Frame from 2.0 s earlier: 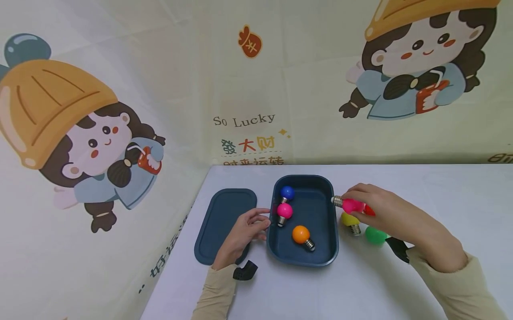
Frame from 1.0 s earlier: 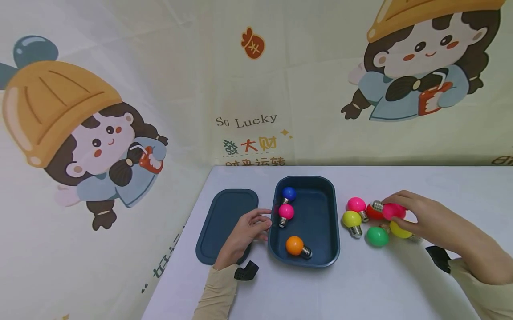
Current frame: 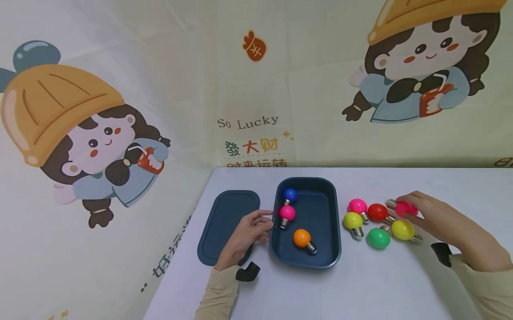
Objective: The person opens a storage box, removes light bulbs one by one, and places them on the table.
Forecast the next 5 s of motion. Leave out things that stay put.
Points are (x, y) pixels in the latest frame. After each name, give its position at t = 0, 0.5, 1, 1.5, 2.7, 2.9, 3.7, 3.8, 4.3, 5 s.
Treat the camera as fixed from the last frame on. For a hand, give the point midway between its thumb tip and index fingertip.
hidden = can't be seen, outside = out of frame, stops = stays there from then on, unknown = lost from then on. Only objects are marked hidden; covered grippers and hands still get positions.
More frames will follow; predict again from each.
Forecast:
right hand: (404, 218) (404, 221) (403, 221) (403, 213) (355, 226) (346, 226) (312, 236) (309, 239) (301, 242) (300, 246)

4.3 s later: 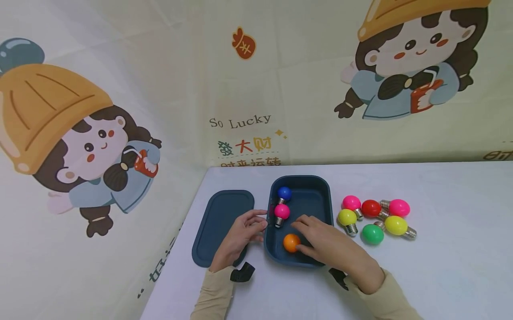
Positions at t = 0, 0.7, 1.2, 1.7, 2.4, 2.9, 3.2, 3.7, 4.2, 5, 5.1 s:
orange light bulb: (293, 244) (296, 239) (298, 237) (302, 232) (327, 221) (342, 224) (348, 230) (346, 242) (346, 244) stops
right hand: (295, 241) (294, 245) (297, 242) (300, 237) (327, 228) (343, 231) (346, 239) (347, 251) (348, 254) (345, 248) (345, 245)

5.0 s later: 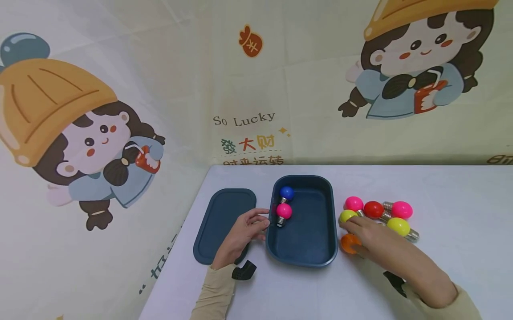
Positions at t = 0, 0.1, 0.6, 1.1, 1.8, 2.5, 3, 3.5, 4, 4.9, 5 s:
right hand: (349, 245) (348, 243) (334, 228) (321, 224) (306, 226) (296, 223) (290, 219) stops

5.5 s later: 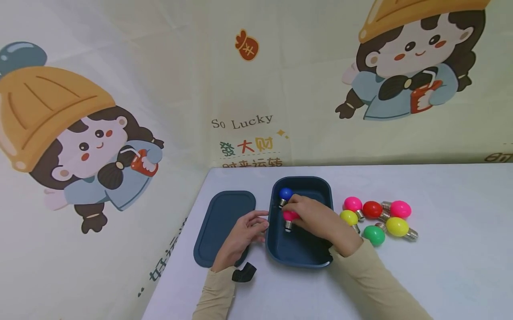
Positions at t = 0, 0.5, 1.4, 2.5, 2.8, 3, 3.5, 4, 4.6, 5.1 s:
pink light bulb: (290, 217) (298, 218) (319, 215) (368, 222) (377, 224) (382, 226) (395, 233) (398, 239) (398, 244) (395, 246)
right hand: (287, 221) (296, 222) (318, 223) (367, 229) (376, 233) (380, 236) (393, 243) (398, 248) (398, 255) (397, 255)

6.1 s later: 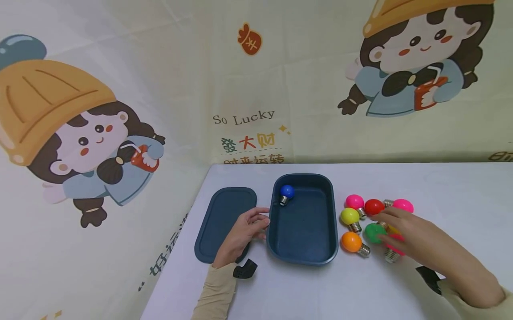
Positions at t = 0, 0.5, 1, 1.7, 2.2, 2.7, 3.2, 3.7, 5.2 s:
right hand: (377, 238) (354, 226) (333, 216) (306, 203) (294, 196) (285, 194) (284, 194) (282, 194) (291, 194)

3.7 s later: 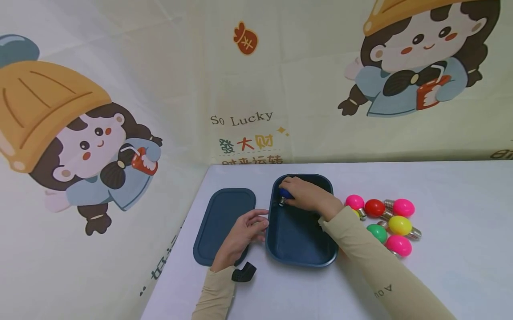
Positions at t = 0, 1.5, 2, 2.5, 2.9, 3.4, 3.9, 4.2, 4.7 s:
blue light bulb: (285, 194) (292, 195) (304, 194) (321, 191) (332, 188) (352, 186) (367, 187) (372, 187) (379, 191)
right hand: (282, 196) (291, 197) (303, 197) (321, 194) (333, 192) (353, 191) (366, 192) (372, 191) (379, 195)

